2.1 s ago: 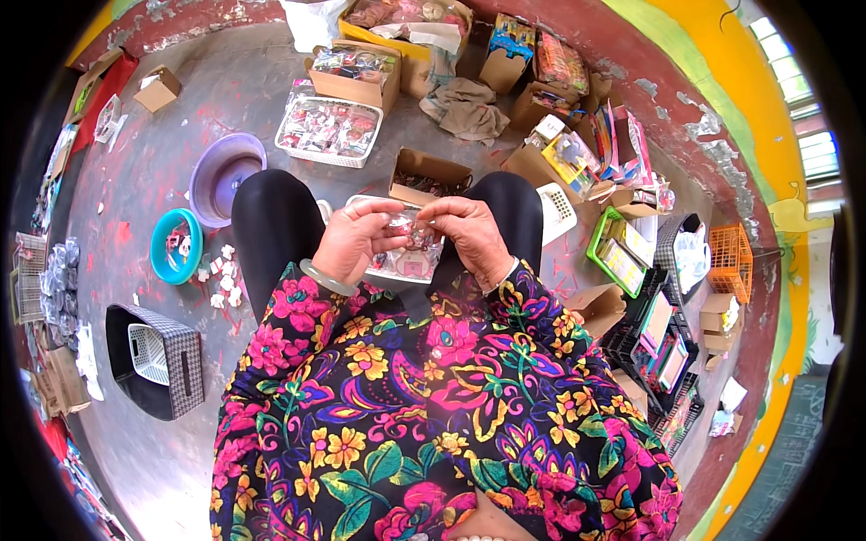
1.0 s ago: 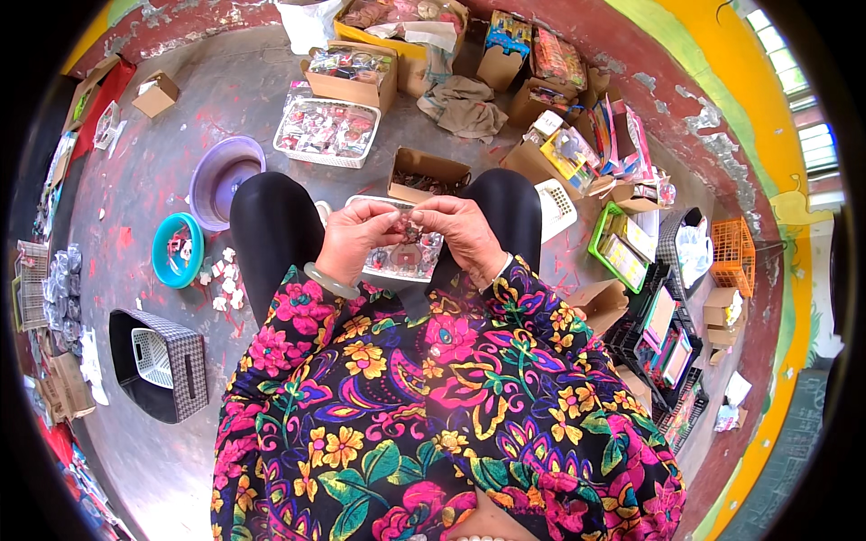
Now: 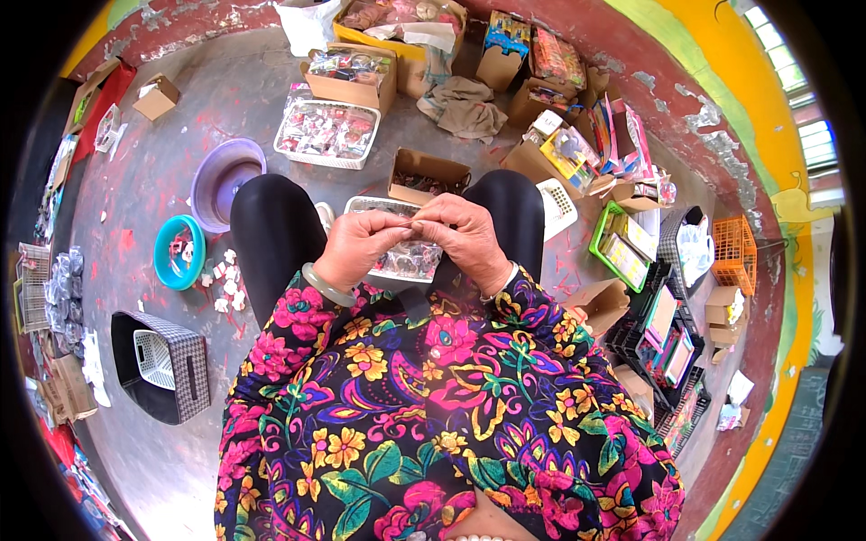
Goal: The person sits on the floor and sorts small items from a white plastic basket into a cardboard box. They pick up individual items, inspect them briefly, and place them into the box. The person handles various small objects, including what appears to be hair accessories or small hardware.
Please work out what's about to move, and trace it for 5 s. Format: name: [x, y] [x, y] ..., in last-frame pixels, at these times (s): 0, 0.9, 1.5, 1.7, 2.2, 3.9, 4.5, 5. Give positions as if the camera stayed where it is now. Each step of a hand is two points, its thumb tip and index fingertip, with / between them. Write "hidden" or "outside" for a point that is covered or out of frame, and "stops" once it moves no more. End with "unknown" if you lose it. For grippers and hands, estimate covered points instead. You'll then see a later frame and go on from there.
clear packet containing a hair accessory: [410, 227] [374, 198] [378, 243] hidden hidden hidden hidden hidden
left hand: [405, 233]/[410, 227] [350, 191]/[364, 176] [306, 189]/[312, 176] [308, 192]/[315, 179] [308, 186]/[322, 184] [322, 198]/[329, 217] stops
right hand: [419, 227]/[417, 223] [395, 206]/[389, 199] [373, 240]/[373, 238] [397, 226]/[401, 220] [521, 120]/[513, 125] [510, 217]/[511, 219] [515, 216]/[515, 217] [531, 209]/[531, 212]

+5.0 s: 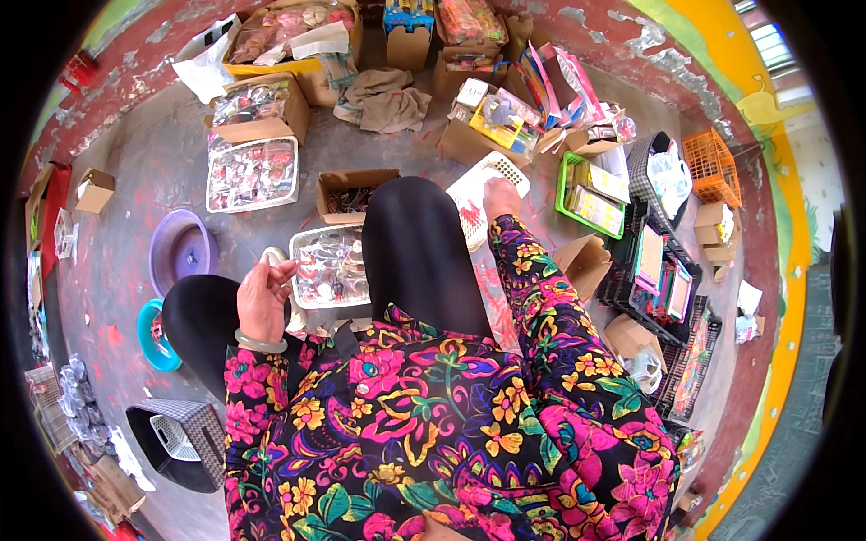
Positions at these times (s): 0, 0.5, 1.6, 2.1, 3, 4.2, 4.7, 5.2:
small clear bag with red strip: hidden hidden [484, 161] [305, 259] [314, 239] [310, 245] [281, 258] [294, 262]
left hand: [259, 262]/[274, 276] [259, 262]/[272, 277] [273, 257]/[287, 268] [302, 273]/[292, 248] [317, 257]/[321, 245] [305, 258]/[311, 245] [276, 258]/[281, 247] [284, 269]/[291, 256]
right hand: [486, 185]/[488, 187] [479, 201]/[479, 198] [493, 155]/[487, 150] [313, 259]/[308, 255] [318, 251]/[316, 241] [314, 256]/[296, 233] [381, 151]/[382, 152] [401, 205]/[403, 201]

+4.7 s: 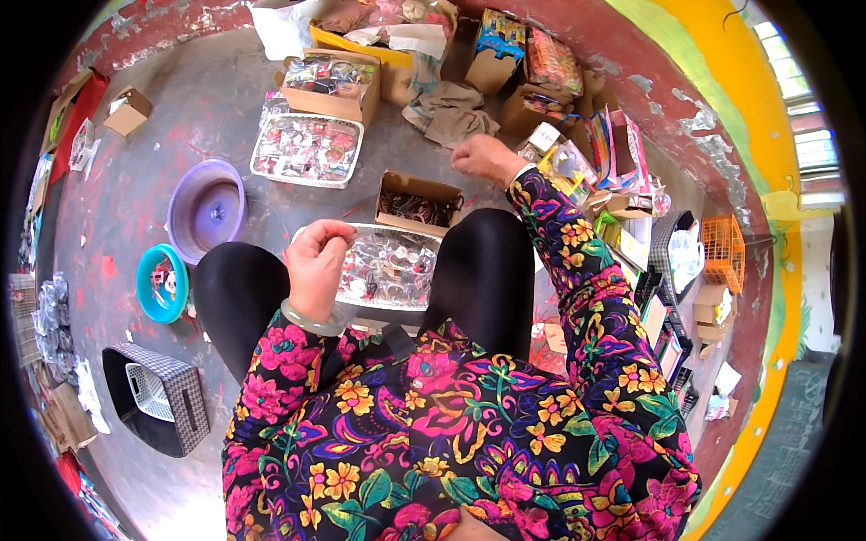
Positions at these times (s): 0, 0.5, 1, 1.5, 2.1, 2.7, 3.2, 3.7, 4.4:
small clear bag with red strip: [349, 239] [362, 248] [371, 245] [370, 237] [339, 300] [372, 272] [381, 278] [348, 285] [313, 316]
black hair tie with flower charm: hidden hidden [449, 200] [461, 156] [397, 244] [400, 238] [380, 237] [372, 244] [363, 252]
left hand: [343, 238]/[352, 228] [349, 252]/[360, 241] [355, 248]/[366, 239] [355, 228]/[365, 218] [306, 259]/[347, 280] [364, 235]/[375, 224] [375, 243]/[372, 218] [361, 255]/[349, 241] [337, 271]/[331, 276]
right hand: [459, 165]/[457, 165] [447, 218]/[449, 215] [456, 201]/[457, 201] [482, 159]/[472, 155] [406, 221]/[391, 217] [409, 217]/[398, 208] [395, 229]/[378, 214] [393, 262]/[374, 253] [413, 233]/[388, 211]

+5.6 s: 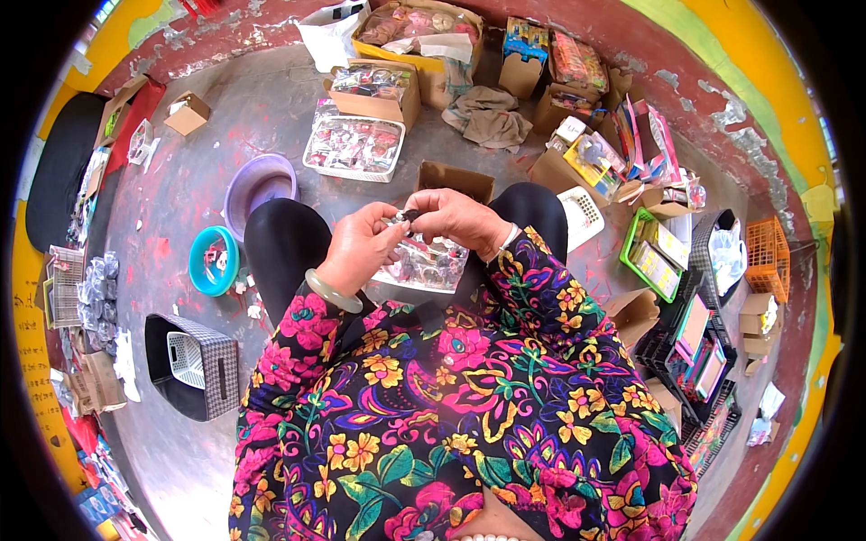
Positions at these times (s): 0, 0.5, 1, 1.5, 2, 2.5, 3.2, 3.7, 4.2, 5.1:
small clear bag with red strip: [396, 252] [395, 229] [380, 209] [390, 216] [397, 223] [402, 230] [405, 236] [408, 231] [403, 229] [398, 221]
black hair tie with flower charm: [407, 219] [410, 213] [432, 191] [424, 207] [413, 225] [408, 230] [409, 234] [411, 237] [410, 241] [412, 233]
left hand: [403, 226]/[400, 222] [391, 215]/[394, 216] [373, 211]/[383, 212] [386, 217]/[395, 216] [398, 228]/[402, 224] [397, 227]/[406, 222] [401, 233]/[413, 227] [403, 228]/[417, 225] [394, 223]/[412, 224] [392, 220]/[404, 219]
right hand: [413, 229]/[405, 222] [420, 200]/[414, 204] [448, 179]/[437, 177] [438, 198]/[427, 195] [423, 221]/[412, 215] [421, 223]/[410, 217] [412, 227]/[409, 222] [417, 233]/[416, 227] [417, 241]/[407, 236] [421, 234]/[410, 228]

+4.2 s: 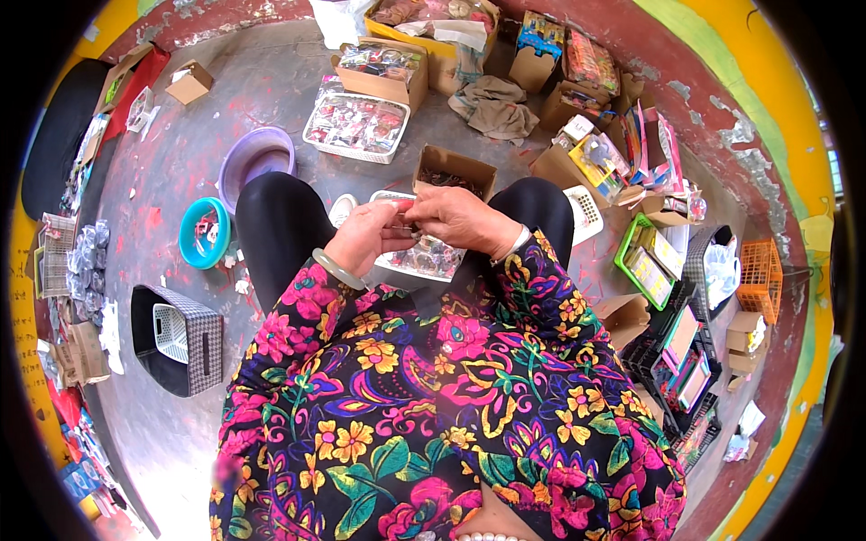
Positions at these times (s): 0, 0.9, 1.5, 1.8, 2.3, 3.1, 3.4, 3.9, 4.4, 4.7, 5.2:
black hair tie with flower charm: [410, 223] [412, 215] [412, 210] [414, 209] [418, 213] [416, 209] [416, 215] [413, 224] [417, 200] [410, 199] [412, 208]
left hand: [394, 204]/[412, 206] [392, 201]/[404, 201] [395, 203]/[410, 198] [393, 202]/[405, 193] [395, 203]/[405, 193] [402, 212]/[412, 204] [402, 213]/[412, 204] [408, 219]/[422, 212] [400, 215]/[407, 198] [398, 214]/[405, 195] [401, 220]/[410, 204]
right hand: [417, 224]/[407, 218] [422, 217]/[411, 210] [419, 219]/[408, 202] [421, 216]/[408, 198] [418, 225]/[401, 209] [424, 197]/[416, 195] [421, 203]/[413, 199] [420, 219]/[414, 214] [417, 220]/[405, 166] [412, 221]/[407, 175] [428, 202]/[419, 189]

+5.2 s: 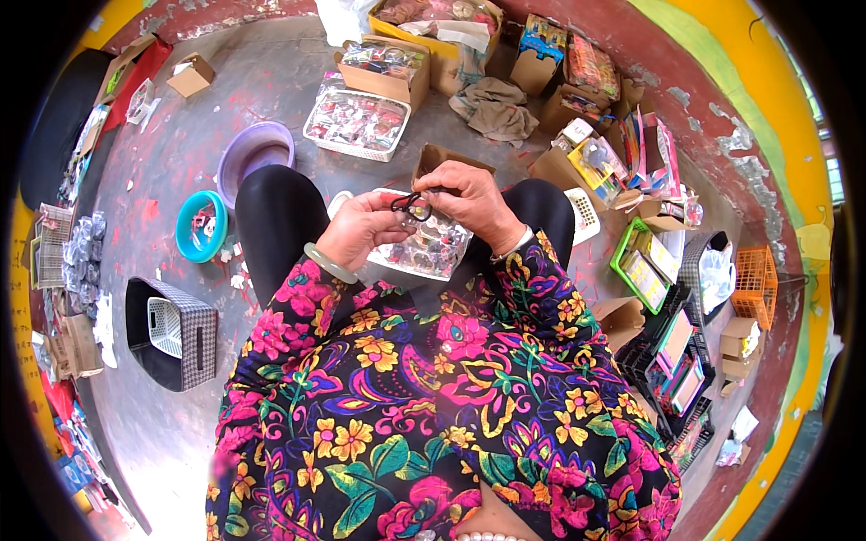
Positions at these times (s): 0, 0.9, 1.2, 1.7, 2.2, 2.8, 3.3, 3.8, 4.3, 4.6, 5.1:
small clear bag with red strip: [394, 204] [403, 216] [401, 219] [402, 219] [389, 216] [391, 219] [390, 220] [397, 218] [402, 215] [404, 216] [400, 222]
black hair tie with flower charm: [413, 206] [416, 216] [411, 226] [410, 226] [407, 209] [404, 219] [400, 224] [407, 216] stops
left hand: [402, 217]/[410, 201] [404, 207]/[419, 201] [403, 207]/[419, 204] [403, 212]/[418, 208] [384, 198]/[406, 195] [391, 204]/[409, 206] [389, 204]/[405, 201] [393, 200]/[412, 198] stops
right hand: [429, 199]/[420, 186] [425, 211]/[417, 199] [424, 219]/[412, 211] [423, 216]/[413, 209] [421, 227]/[407, 167] [422, 216]/[413, 203] [419, 227]/[405, 217] [408, 227]/[408, 201] [424, 209]/[419, 201] [425, 212]/[419, 206] [423, 223]/[410, 203]

